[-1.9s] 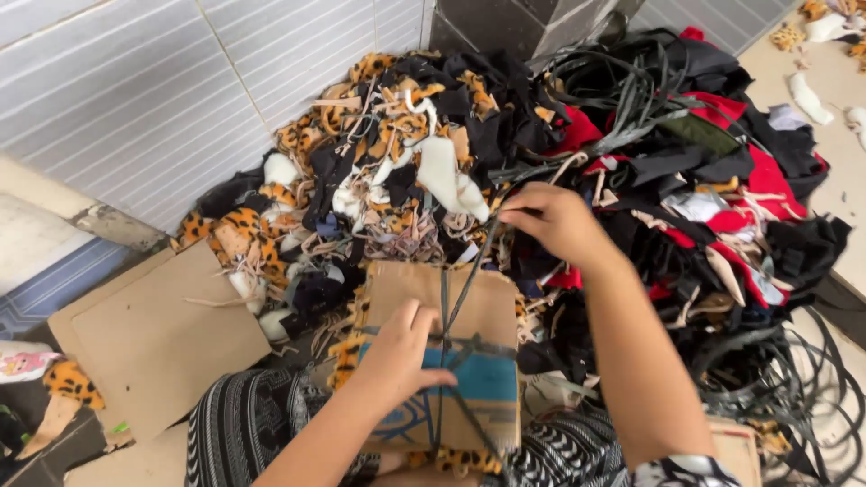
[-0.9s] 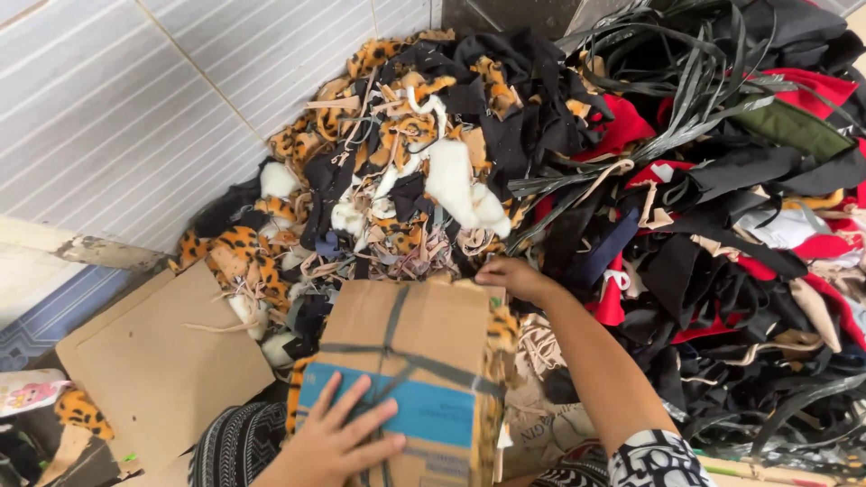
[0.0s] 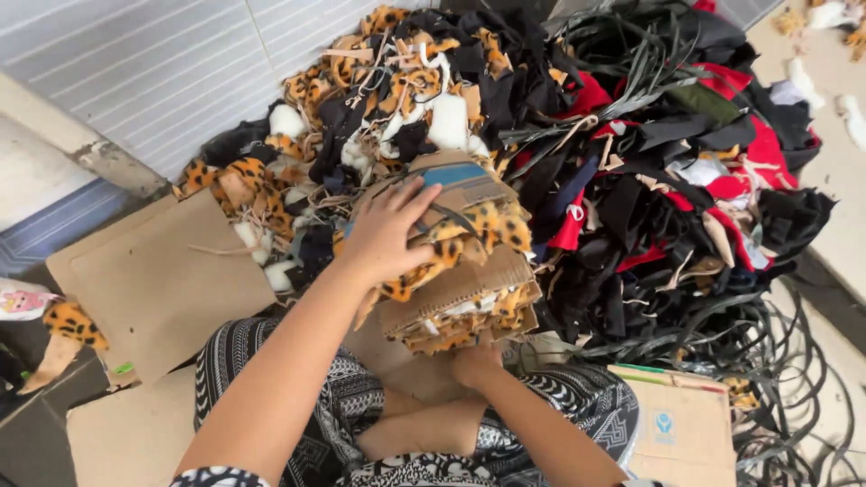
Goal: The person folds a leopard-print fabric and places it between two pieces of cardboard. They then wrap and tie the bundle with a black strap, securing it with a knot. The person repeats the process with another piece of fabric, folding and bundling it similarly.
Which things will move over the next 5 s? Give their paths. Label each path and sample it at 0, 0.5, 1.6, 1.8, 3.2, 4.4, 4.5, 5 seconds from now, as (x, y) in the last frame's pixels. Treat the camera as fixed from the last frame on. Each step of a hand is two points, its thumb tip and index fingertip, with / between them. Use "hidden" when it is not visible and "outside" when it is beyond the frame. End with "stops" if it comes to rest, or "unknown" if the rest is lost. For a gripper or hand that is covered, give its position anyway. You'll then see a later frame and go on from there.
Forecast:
cardboard and leopard fabric bundle with blue stripe: (444, 250) (456, 260) (453, 305) (455, 305) (466, 321) stops
black plastic strap: (440, 210) (465, 238) (470, 274) (471, 272) (461, 291) (468, 284) stops
left hand: (431, 248)/(442, 184) (459, 313)/(496, 274) (483, 345)/(468, 348) (482, 344)/(473, 344) (462, 279)/(447, 269) (463, 273)/(454, 271) (456, 268)/(452, 271) (454, 268)/(450, 265)
right hand: (456, 356)/(461, 358) (531, 381)/(522, 366) (584, 300)/(578, 296) (639, 296)/(628, 302) (461, 247)/(466, 245) (482, 254)/(472, 256) (471, 250)/(465, 243) (473, 263)/(470, 256)

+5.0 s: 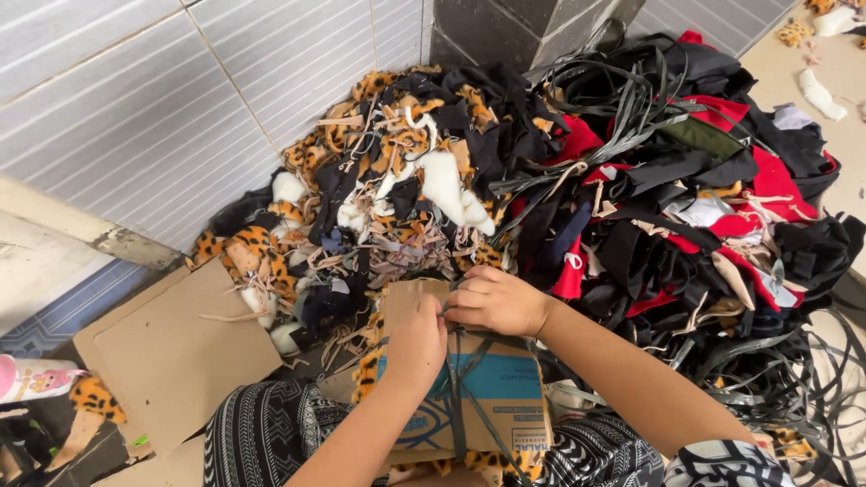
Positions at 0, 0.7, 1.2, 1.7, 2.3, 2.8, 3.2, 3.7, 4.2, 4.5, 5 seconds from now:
black plastic strap: (453, 338) (453, 337) (458, 341) (459, 340) (459, 343) (459, 340) (458, 340) (469, 354) (478, 382) (476, 379) (482, 402)
left hand: (441, 318)/(436, 315) (453, 315)/(451, 315) (448, 319)/(454, 318) (461, 319)/(454, 321) (459, 316)/(454, 318) (462, 314)/(457, 318) (449, 306)/(455, 314) (460, 322)/(454, 331) (462, 400)/(469, 373) (463, 376)/(455, 331) (470, 397)/(456, 340)
right hand: (453, 318)/(450, 309) (463, 313)/(459, 307) (474, 325)/(481, 322) (496, 327)/(498, 318) (480, 332)/(478, 320) (480, 351)/(478, 323) (488, 340)/(487, 347) (478, 435)/(498, 449) (506, 465)/(526, 465) (533, 399)/(537, 420) outside

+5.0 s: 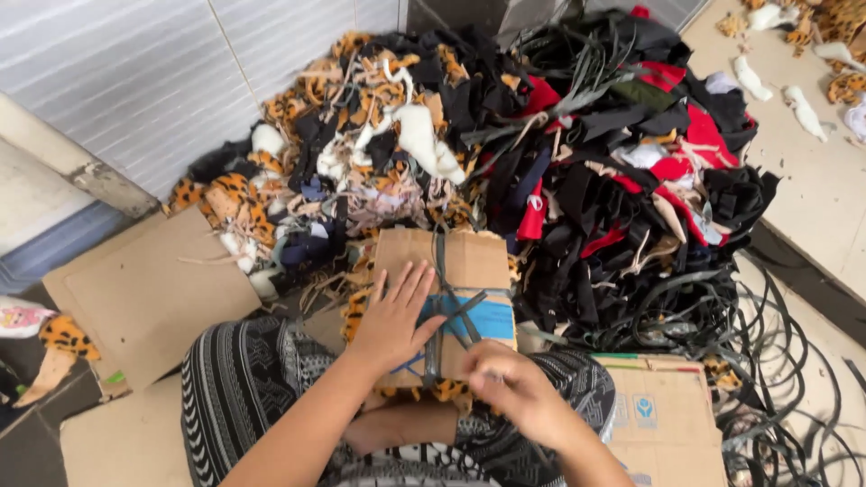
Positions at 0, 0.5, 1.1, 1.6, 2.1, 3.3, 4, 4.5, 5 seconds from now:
cardboard and leopard fabric bundle with blue stripe: (438, 311) (438, 311) (438, 311) (438, 311) (438, 311) (438, 311) (425, 301) (398, 283) outside
black plastic strap: (452, 304) (422, 303) (410, 295) (419, 300) (425, 296) (438, 286) (424, 285) (404, 265) (14, 362)
left hand: (442, 318)/(429, 270) (421, 313)/(437, 300) (387, 271)/(404, 269) (427, 265)/(433, 289) (437, 284)/(438, 279) (436, 336)/(435, 333) (358, 294)/(343, 289) (331, 335)/(297, 272) outside
right hand: (472, 376)/(466, 384) (408, 233)/(433, 258) (438, 270)/(431, 275) (415, 287)/(427, 251) (460, 306)/(468, 321) (454, 258)/(441, 252) (505, 295)/(503, 290) (468, 293)/(471, 261) (154, 347)/(184, 301)

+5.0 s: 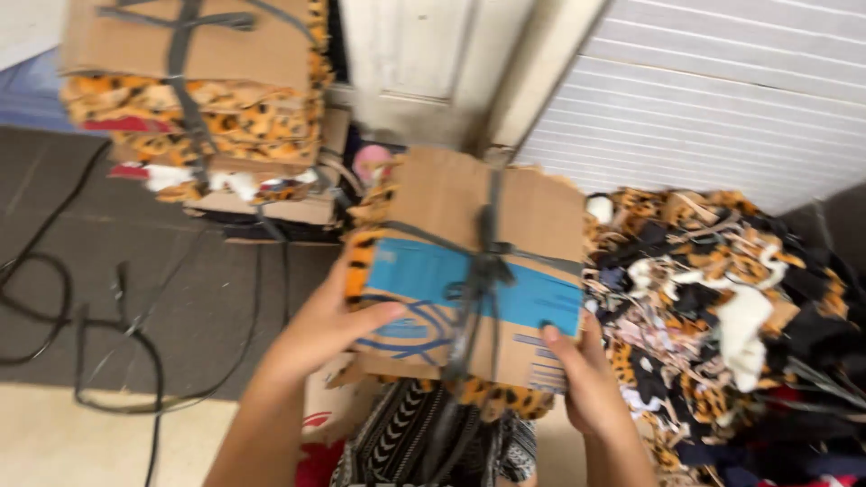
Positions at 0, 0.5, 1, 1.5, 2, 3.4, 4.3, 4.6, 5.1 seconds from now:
cardboard and leopard fabric bundle with blue stripe: (471, 277) (266, 303) (259, 285) (232, 297) (297, 292) stops
black plastic strap: (487, 268) (226, 276) (224, 250) (231, 251) hidden hidden hidden hidden hidden
left hand: (395, 316)/(381, 243) (200, 344)/(189, 312) (180, 305)/(157, 293) (260, 298)/(230, 260) (430, 242)/(402, 231) outside outside outside outside
right hand: (552, 333)/(556, 306) (315, 321)/(345, 304) (313, 304)/(349, 288) (281, 347)/(276, 301) (646, 411)/(650, 398) outside outside outside outside

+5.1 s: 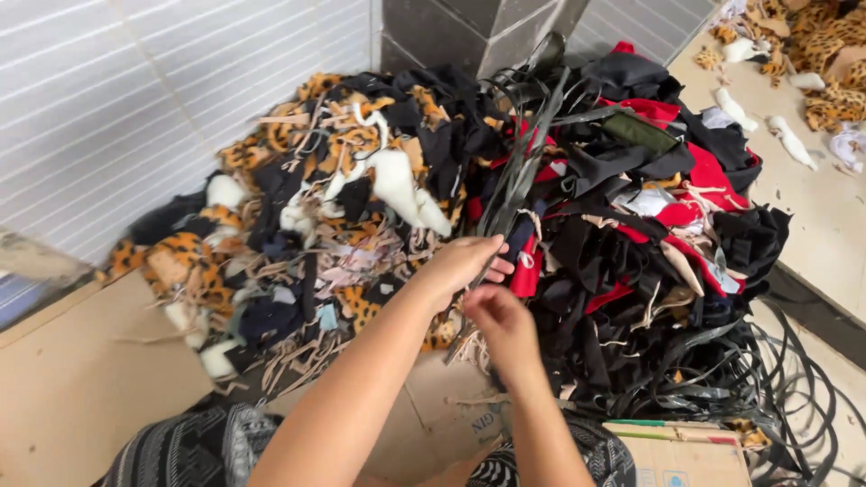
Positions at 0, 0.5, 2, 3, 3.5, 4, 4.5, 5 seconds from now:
black plastic strap: (468, 322) (443, 284) (380, 375) (357, 391) stops
plain square cardboard sheet: (95, 379) (95, 379) (95, 379) (110, 386) outside (351, 314) (402, 360) (401, 370)
left hand: (498, 241)/(506, 250) (398, 325)/(405, 323) (221, 389)/(226, 385) (47, 476)/outside outside (259, 414)/(255, 393) (317, 378)/(327, 370) (299, 393)/(306, 394)
right hand: (469, 308)/(471, 304) (546, 148)/(535, 147) (531, 363)/(529, 360) (169, 369)/(177, 355) (169, 311)/(168, 291) (422, 304)/(429, 274) (462, 338)/(469, 320) (450, 362)/(462, 345)

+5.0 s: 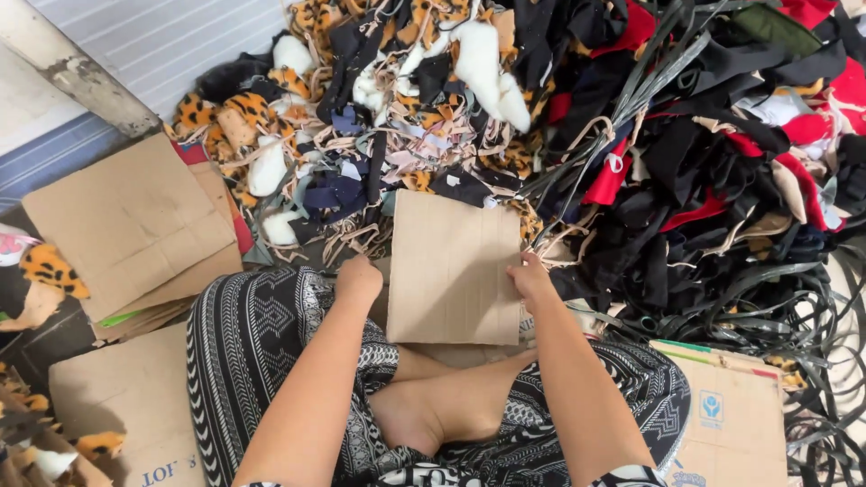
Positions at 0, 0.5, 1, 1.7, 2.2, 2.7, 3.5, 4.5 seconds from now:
black plastic strap: (575, 311) (575, 311) (523, 284) (569, 288) (569, 288) (569, 288) hidden hidden
black fabric piece: hidden hidden hidden hidden hidden (640, 307) (575, 280) (433, 301)
left hand: (363, 267)/(367, 271) (397, 271)/(379, 259) (363, 270)/(361, 267) (408, 290)/(419, 248) (432, 281)/(437, 252) (526, 323)/(535, 317) (562, 304)/(560, 293) (389, 298)/(380, 289)
right hand: (508, 267)/(520, 254) (467, 319)/(473, 257) (532, 295)/(532, 289) (507, 285)/(487, 249) (574, 259)/(577, 258) (701, 319)/(698, 298) (593, 290)/(604, 250) (477, 317)/(490, 297)

